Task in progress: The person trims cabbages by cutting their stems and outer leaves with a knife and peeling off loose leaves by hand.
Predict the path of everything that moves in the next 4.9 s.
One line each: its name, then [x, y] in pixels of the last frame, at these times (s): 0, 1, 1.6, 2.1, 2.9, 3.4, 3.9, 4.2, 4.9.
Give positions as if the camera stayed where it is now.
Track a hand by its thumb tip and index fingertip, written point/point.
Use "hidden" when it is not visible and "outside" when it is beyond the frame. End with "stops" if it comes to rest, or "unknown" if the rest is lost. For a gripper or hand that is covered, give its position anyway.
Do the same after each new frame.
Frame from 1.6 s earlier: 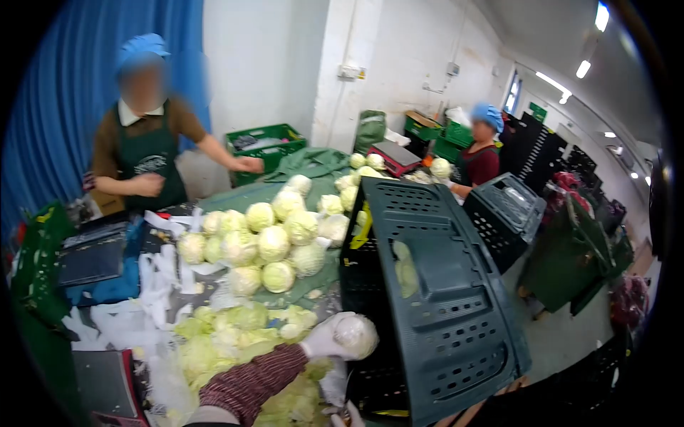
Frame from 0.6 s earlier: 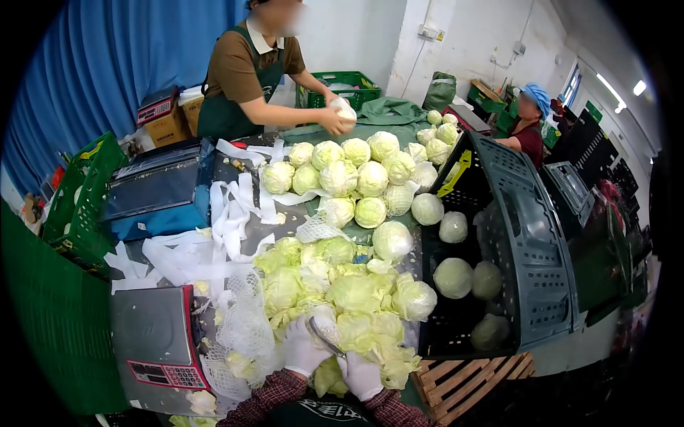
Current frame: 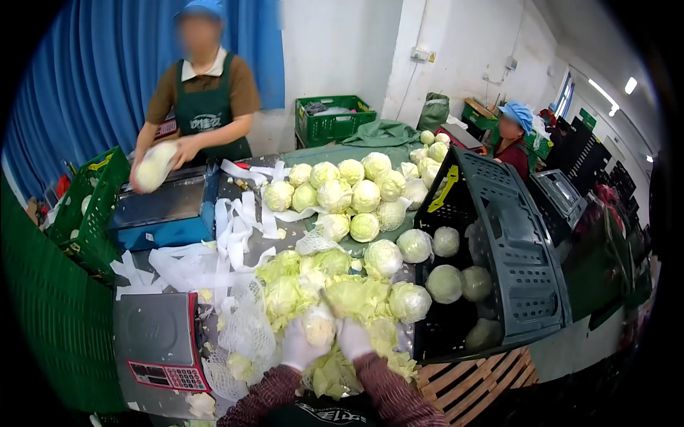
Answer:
curved knife: [329, 306] [334, 289] [360, 288] [336, 289] [395, 290] [318, 336] [315, 348] [314, 324] [325, 311]
pale green cabbage: [317, 327] [300, 348] [276, 331] [291, 344] [268, 328] [306, 338] [309, 345] [308, 348] [304, 340]
white foam net with plastic film: [317, 321] [302, 347] [263, 341] [307, 347] [335, 331] [331, 311] stops
left hand: [329, 348]/[302, 319] [295, 348]/[298, 335] [264, 342]/[262, 310] [285, 354]/[273, 319] [254, 333]/[277, 313] [317, 359]/[291, 320] [321, 366]/[295, 331] [321, 368]/[294, 335] [314, 364]/[276, 318]
right hand: [337, 325]/[346, 330] [320, 330]/[314, 336] [353, 318]/[363, 304] [314, 320]/[315, 314] [370, 314]/[370, 313] [330, 357]/[334, 344] [333, 366]/[339, 350] [317, 350]/[333, 327] [315, 351]/[326, 321]

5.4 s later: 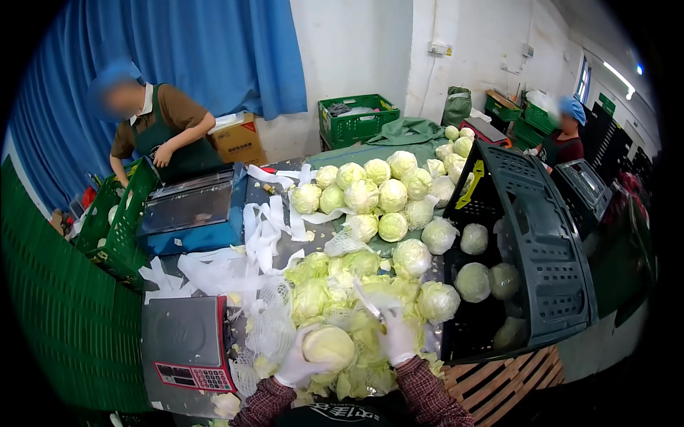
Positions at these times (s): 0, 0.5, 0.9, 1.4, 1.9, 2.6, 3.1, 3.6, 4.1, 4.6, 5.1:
curved knife: [370, 304] [344, 353] [387, 312] [368, 292] [357, 329] [335, 346] [355, 310] [338, 309] [400, 302] [332, 353] [335, 357]
pale green cabbage: [328, 348] [340, 346] [338, 351] [302, 340] [326, 340] [334, 340] [330, 348] [318, 348] [314, 346] [319, 339] [322, 343]
left hand: [331, 360]/[315, 325] [348, 364]/[322, 330] [348, 367]/[322, 337] [299, 364]/[294, 326] [331, 359]/[316, 322] [346, 357]/[319, 327] [338, 368]/[309, 327] [318, 372]/[293, 302] [291, 350]/[311, 328] [334, 357]/[306, 319] [336, 362]/[311, 323]
right hand: [370, 334]/[378, 314] [358, 372]/[362, 351] [370, 337]/[385, 317] [369, 319]/[380, 305] [355, 352]/[354, 332] [349, 359]/[356, 339] [347, 335]/[359, 318] [339, 349]/[341, 323] [371, 328]/[379, 312] [350, 368]/[360, 361] [358, 364]/[366, 355]

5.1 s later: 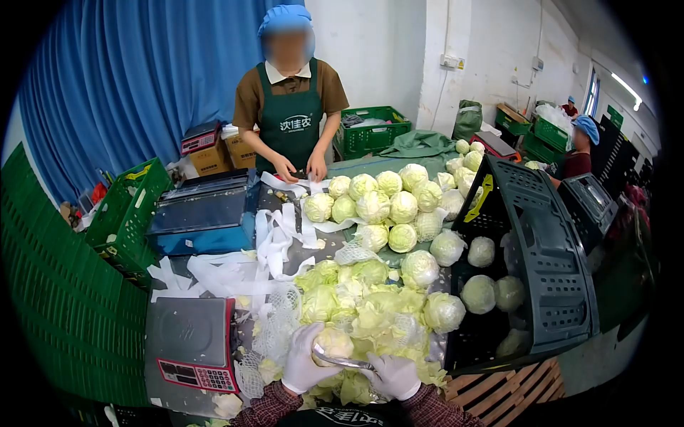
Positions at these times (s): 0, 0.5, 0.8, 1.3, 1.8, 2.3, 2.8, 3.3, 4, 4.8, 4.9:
curved knife: [342, 361] [361, 336] [337, 322] [343, 376] [370, 334] [437, 327] [467, 316] [383, 341] [369, 316] [347, 363] [349, 373]
pale green cabbage: [331, 346] [326, 347] [314, 343] [279, 318] [217, 268] [215, 256] [207, 257] stops
pale green cabbage: [444, 311] [444, 311] [444, 311] [444, 311] [444, 311] [444, 311] [449, 311] [347, 341] [320, 372] [328, 370] [334, 372]
white foam net sleeve: hidden hidden hidden hidden hidden hidden [450, 312] [348, 339] [321, 368] [327, 367] [334, 369]
clear plastic wrap: hidden hidden hidden hidden hidden [444, 302] [450, 310] [350, 337] [395, 329] stops
left hand: [343, 366]/[321, 327] [337, 367]/[319, 334] [325, 353]/[313, 336] [250, 314]/[278, 301] [201, 260]/[212, 258] [245, 261]/[236, 249] [451, 315]/[445, 295] [352, 366]/[329, 325] [323, 391]/[303, 354] [345, 387]/[312, 359] [348, 388]/[316, 361]
right hand: [364, 369]/[373, 360] [349, 363]/[364, 341] [327, 357]/[343, 343] [331, 389]/[326, 371] [364, 349]/[363, 345] [428, 333]/[432, 326] [444, 331]/[454, 320] [373, 367]/[370, 353] [362, 322]/[365, 316] [363, 376]/[369, 368] [362, 385]/[368, 380]

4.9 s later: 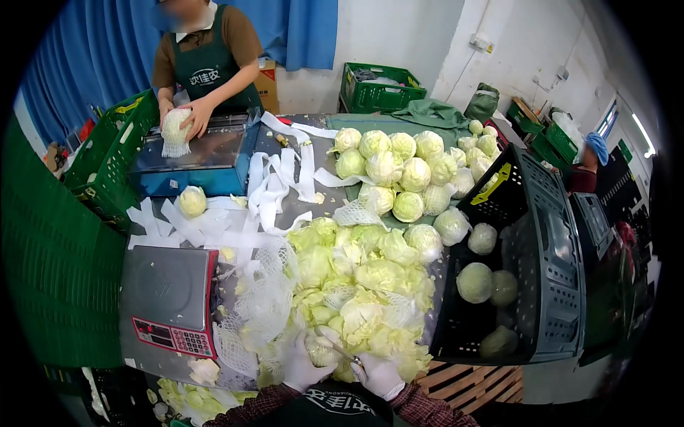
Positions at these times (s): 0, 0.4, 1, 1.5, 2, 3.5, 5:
curved knife: [340, 350] [339, 356] [348, 343] [331, 335] [331, 341] [377, 289] [344, 293]
pale green cabbage: [323, 346] [324, 347] [313, 344] [318, 335] [318, 336] [320, 329] [322, 316]
white foam net sleeve: [323, 343] [324, 344] [314, 339] [319, 332] [319, 332] [340, 324] [317, 290]
left hand: [336, 365]/[304, 333] [335, 363]/[307, 332] [324, 363]/[299, 329] [329, 351]/[306, 318] [329, 353]/[306, 321] [301, 318]/[317, 308] [339, 339]/[306, 309]
right hand: [352, 365]/[359, 360] [348, 368]/[356, 365] [353, 357]/[361, 351] [340, 355]/[348, 353] [344, 360]/[353, 358] [363, 324]/[361, 320] [336, 318]/[347, 308]

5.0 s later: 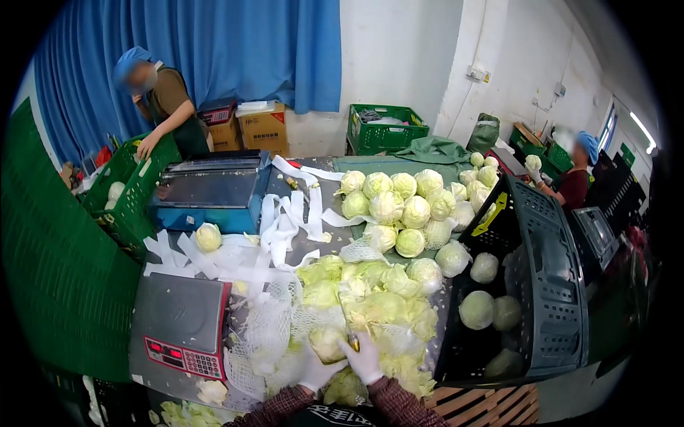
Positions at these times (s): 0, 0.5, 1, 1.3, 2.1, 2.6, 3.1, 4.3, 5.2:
curved knife: [347, 322] [345, 351] [352, 321] [385, 303] [375, 321] [365, 321] [341, 348] [370, 311] [372, 327]
pale green cabbage: [327, 343] [344, 343] [341, 343] [319, 349] [329, 351] [335, 346] [342, 343] [325, 345] [339, 340]
left hand: [343, 364]/[313, 337] [353, 360]/[327, 329] [351, 362]/[326, 331] [328, 370]/[304, 335] [337, 372]/[311, 325] [345, 375]/[320, 325] [347, 363]/[328, 326] [332, 369]/[314, 324] [346, 360]/[327, 321]
right hand: [340, 345]/[351, 336] [354, 369]/[363, 368] [357, 343]/[370, 330] [374, 329]/[385, 324] [370, 355]/[377, 338] [355, 355]/[349, 343] [351, 370]/[363, 352] [373, 332]/[381, 320] [366, 356]/[380, 332]

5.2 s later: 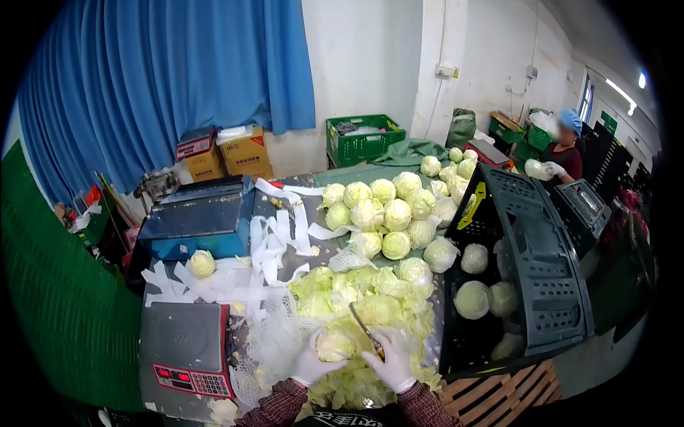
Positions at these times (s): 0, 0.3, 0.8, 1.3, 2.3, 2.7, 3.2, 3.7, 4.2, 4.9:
curved knife: [364, 329] [338, 356] [371, 324] [378, 312] [350, 324] [336, 358] [381, 310] [387, 305] [314, 346] [355, 322]
pale green cabbage: [335, 345] [337, 349] [337, 354] [320, 353] [329, 348] [337, 352] [339, 358] [295, 352] [296, 341] [337, 355]
left hand: [344, 363]/[321, 328] [344, 370]/[320, 335] [345, 370]/[321, 342] [332, 371]/[307, 338] [342, 370]/[316, 330] [350, 368]/[323, 338] [349, 372]/[323, 346] [272, 361]/[299, 332] [265, 340]/[296, 330] [345, 379]/[308, 316]
right hand: [362, 357]/[373, 332] [351, 375]/[359, 355] [365, 341]/[377, 321] [366, 330]/[374, 320] [345, 355]/[347, 338] [350, 378]/[356, 358] [368, 339]/[386, 319] [371, 330]/[379, 318] [317, 364]/[319, 337] [359, 341]/[343, 344]

